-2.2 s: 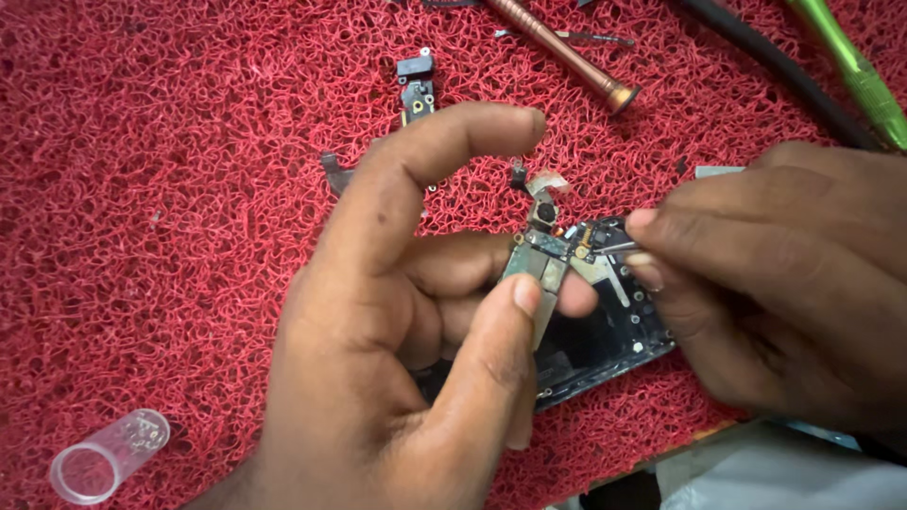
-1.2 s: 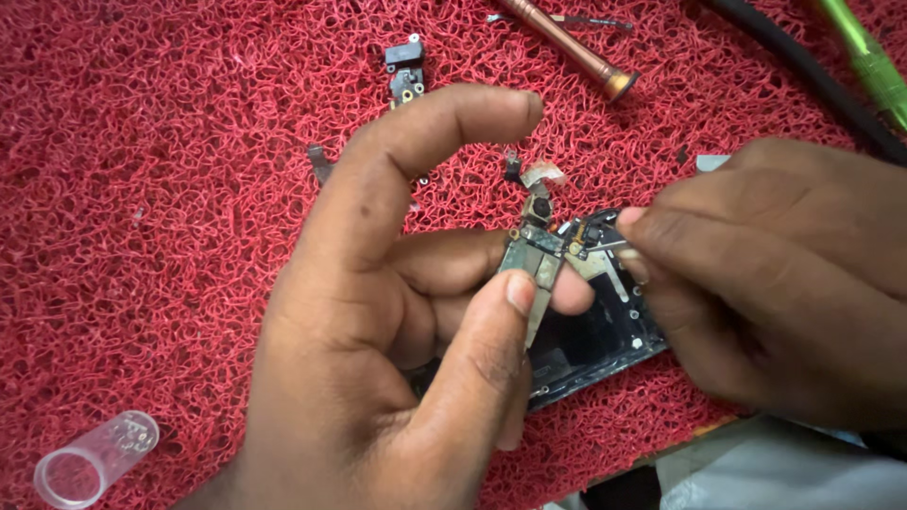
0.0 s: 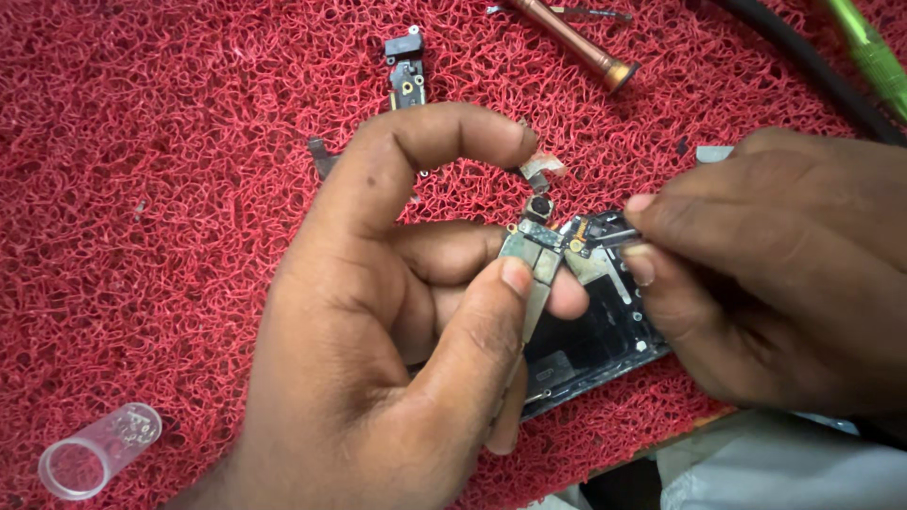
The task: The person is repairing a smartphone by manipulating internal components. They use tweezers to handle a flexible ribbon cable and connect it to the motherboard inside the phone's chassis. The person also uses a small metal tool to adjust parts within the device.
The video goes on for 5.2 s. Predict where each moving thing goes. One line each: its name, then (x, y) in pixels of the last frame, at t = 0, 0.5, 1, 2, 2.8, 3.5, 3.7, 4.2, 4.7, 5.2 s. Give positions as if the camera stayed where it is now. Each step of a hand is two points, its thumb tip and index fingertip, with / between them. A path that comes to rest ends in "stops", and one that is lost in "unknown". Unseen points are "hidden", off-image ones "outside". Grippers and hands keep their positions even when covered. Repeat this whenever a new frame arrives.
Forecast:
phone motherboard: (531, 303) (536, 301) (533, 291) (546, 320) (534, 340) (537, 337) (540, 327) (523, 331) (535, 310) (539, 310)
metal tweezers: (616, 238) (606, 247) (597, 246) (631, 249) (614, 256) (585, 230) (593, 210) (617, 227) (628, 236) (646, 256)
left hand: (512, 266)/(501, 139) (520, 277)/(504, 139) (531, 285)/(539, 139) (533, 284)/(524, 158) (531, 285)/(532, 150) (535, 286)/(542, 161) (535, 284)/(494, 114) (514, 285)/(476, 128) (525, 304)/(503, 147) (532, 314)/(513, 156)
right hand: (627, 244)/(638, 211) (631, 259)/(633, 224) (623, 257)/(628, 226) (647, 264)/(648, 226) (634, 262)/(627, 236) (632, 254)/(599, 212) (623, 233)/(618, 198) (623, 228)/(633, 198) (636, 238)/(629, 204) (646, 255)/(633, 211)

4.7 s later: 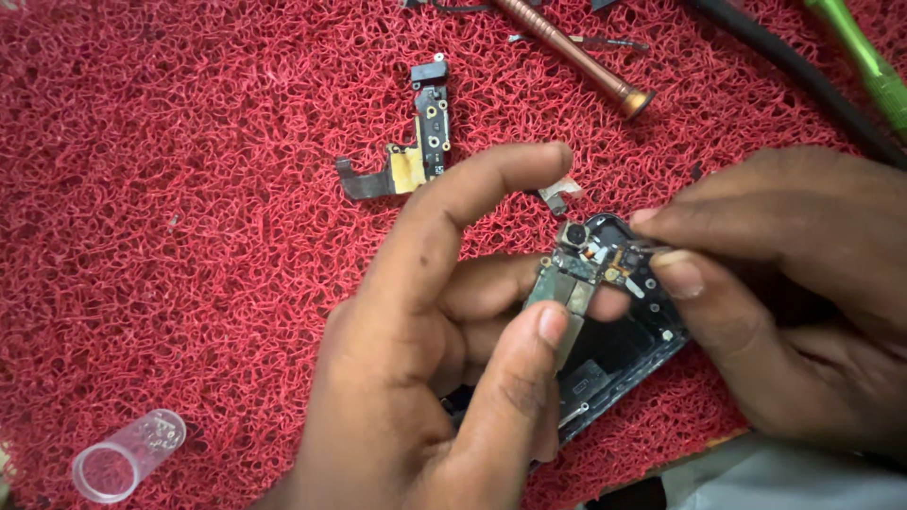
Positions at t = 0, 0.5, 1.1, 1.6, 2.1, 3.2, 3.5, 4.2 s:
phone motherboard: (565, 323) (570, 324) (580, 323) (577, 323) (577, 321) (553, 214) (548, 190) (460, 230)
metal tweezers: (652, 249) (670, 270) (704, 299) (705, 308) (704, 307) hidden hidden (675, 264)
left hand: (556, 317)/(532, 161) (565, 328)/(543, 170) (575, 330)/(549, 179) (570, 322)/(544, 172) (566, 328)/(548, 171) unknown
right hand: (659, 252)/(654, 218) (670, 268)/(658, 226) (684, 283)/(675, 243) (687, 294)/(674, 240) (685, 295)/(667, 242) (578, 216)/(572, 196) unknown

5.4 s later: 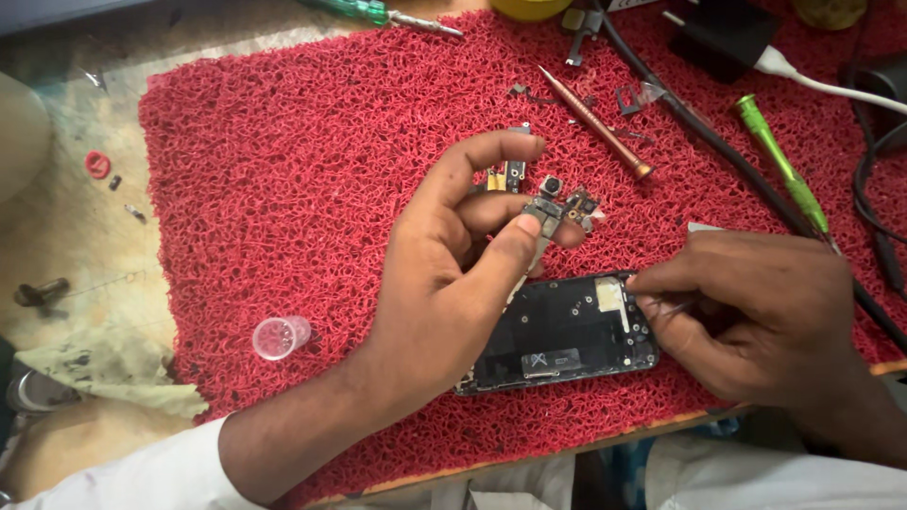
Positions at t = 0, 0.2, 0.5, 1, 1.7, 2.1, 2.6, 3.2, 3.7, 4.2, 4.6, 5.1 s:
phone motherboard: (536, 241) (554, 241) (569, 260) (570, 263) (593, 266) (581, 265) (601, 275) (608, 269) (598, 255) (582, 259) (588, 258) (621, 239)
metal tweezers: (675, 306) (677, 307) (673, 311) (674, 334) (723, 345) (736, 348) (749, 322) (735, 317) (730, 295) (688, 281) (691, 280) (753, 255)
left hand: (528, 223)/(531, 147) (540, 235)/(540, 153) (562, 252)/(561, 165) (558, 236)/(557, 144) (575, 267)/(566, 213) (567, 278)/(562, 239) (573, 294)/(559, 279) (593, 303)/(581, 250) (584, 272)/(575, 224) (557, 276)/(555, 221) (561, 274)/(557, 223) (560, 259)/(545, 187)
right hand: (654, 297)/(645, 279) (655, 297)/(648, 278) (651, 302)/(648, 282) (636, 327)/(643, 303) (642, 316)/(669, 297) (648, 310)/(680, 289) (666, 295)/(698, 272) (674, 295)/(699, 275) (680, 294)/(704, 230) (653, 281)/(663, 245) (670, 282)/(673, 256) (714, 253)/(726, 236)

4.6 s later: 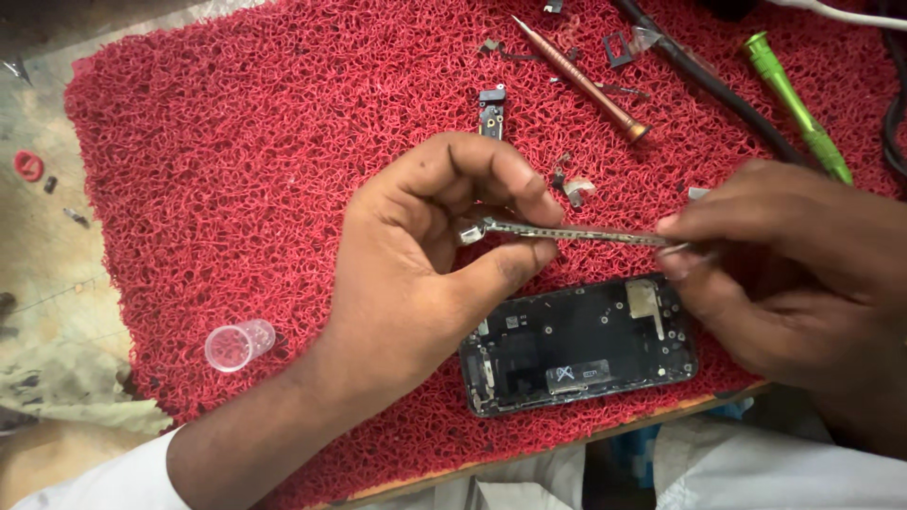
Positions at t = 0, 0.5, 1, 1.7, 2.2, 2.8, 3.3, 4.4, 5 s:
phone motherboard: (570, 234) (608, 209) (616, 212) (612, 206) (611, 214) (621, 209) (624, 192) (612, 194) (610, 193)
metal tweezers: (692, 251) (764, 215) (730, 253) (757, 259) (756, 269) (728, 237) (725, 221) (717, 233) (704, 229)
left hand: (538, 256)/(528, 197) (534, 240)/(511, 154) (505, 195)/(502, 141) (487, 189)/(506, 161) (488, 196)/(521, 170) (504, 212)/(527, 165) (535, 232)/(529, 154) (514, 209)/(492, 111) (515, 207)/(497, 142)
right hand: (667, 253)/(670, 224) (717, 216)/(732, 195) (685, 249)/(714, 193) (677, 252)/(716, 190) (678, 257)/(717, 194) (675, 239)/(713, 172) (674, 221)/(698, 168) (674, 236)/(682, 182) (667, 234)/(687, 185)

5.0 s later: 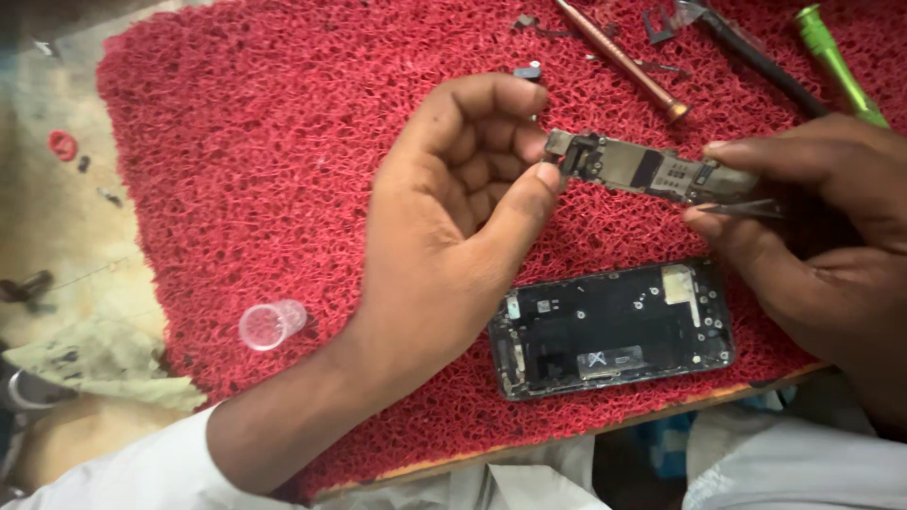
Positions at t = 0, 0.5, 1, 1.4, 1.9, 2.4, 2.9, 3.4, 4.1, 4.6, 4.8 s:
phone motherboard: (646, 169) (663, 189) (751, 153) (719, 218) (712, 179) (743, 155) (744, 145) (731, 158) (687, 283) (673, 290) (671, 291)
metal tweezers: (743, 208) (735, 217) (791, 271) (813, 293) (804, 248) (788, 217) (784, 205) (834, 213) (812, 334) (804, 336) (799, 339)
black phone chassis: (611, 329) (611, 329) (611, 329) (647, 343) (677, 376) (679, 377) (702, 339) (671, 321) (606, 310) (597, 305) (595, 304)
left hand: (551, 179)/(536, 112) (561, 189)/(544, 126) (570, 234)/(581, 157) (711, 387)/(656, 309) (672, 385)/(686, 355) (702, 425)/(690, 285) (709, 392)/(736, 307) (664, 427)/(634, 214) (539, 381)/(531, 204) (540, 375)/(516, 209) (539, 381)/(519, 218)
right hand: (702, 215)/(726, 163) (698, 218)/(715, 160) (765, 207)/(806, 157) (734, 249)/(757, 235) (793, 263)/(807, 215) (767, 224)/(777, 156) (760, 200)/(777, 145) (770, 224)/(792, 160) (765, 328)/(761, 250) (758, 330)/(740, 283) (757, 328)/(729, 282)

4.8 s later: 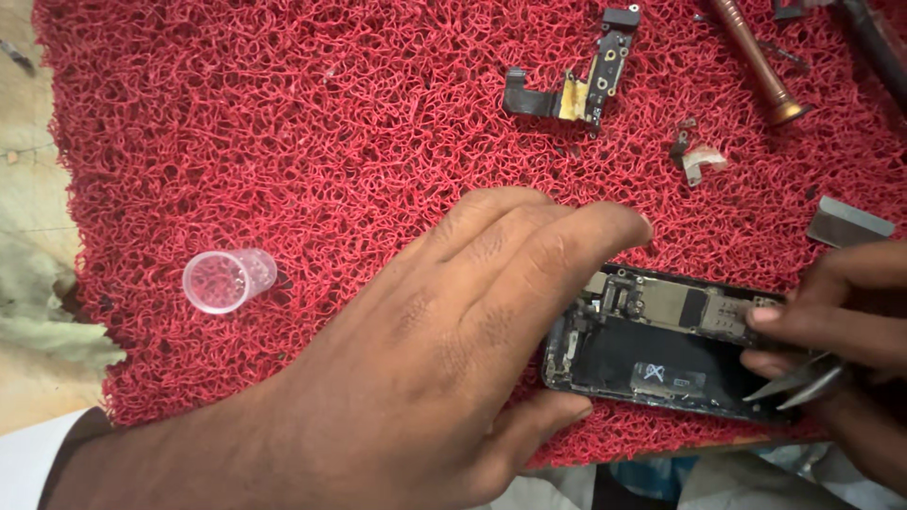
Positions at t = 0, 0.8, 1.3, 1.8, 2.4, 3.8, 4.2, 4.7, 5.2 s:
phone motherboard: (687, 306) (666, 293) (675, 289) (679, 280) (702, 295) (828, 436) stops
metal tweezers: (799, 382) (782, 369) (754, 391) (759, 400) (805, 435) hidden hidden outside outside
black phone chassis: (669, 344) (660, 333) (684, 324) (691, 317) (739, 329) (813, 475) stops
left hand: (577, 422)/(639, 227) (574, 420)/(614, 260) (582, 422)/(616, 295) (606, 415)/(618, 312) (650, 416)/(629, 314) (678, 404)/(796, 238) (675, 433)/(887, 218) (651, 440)/(855, 229) outside
right hand: (756, 359)/(746, 309) (732, 346)/(724, 287) (718, 348)/(709, 297) (692, 335)/(721, 293) (700, 364)/(699, 321) unknown

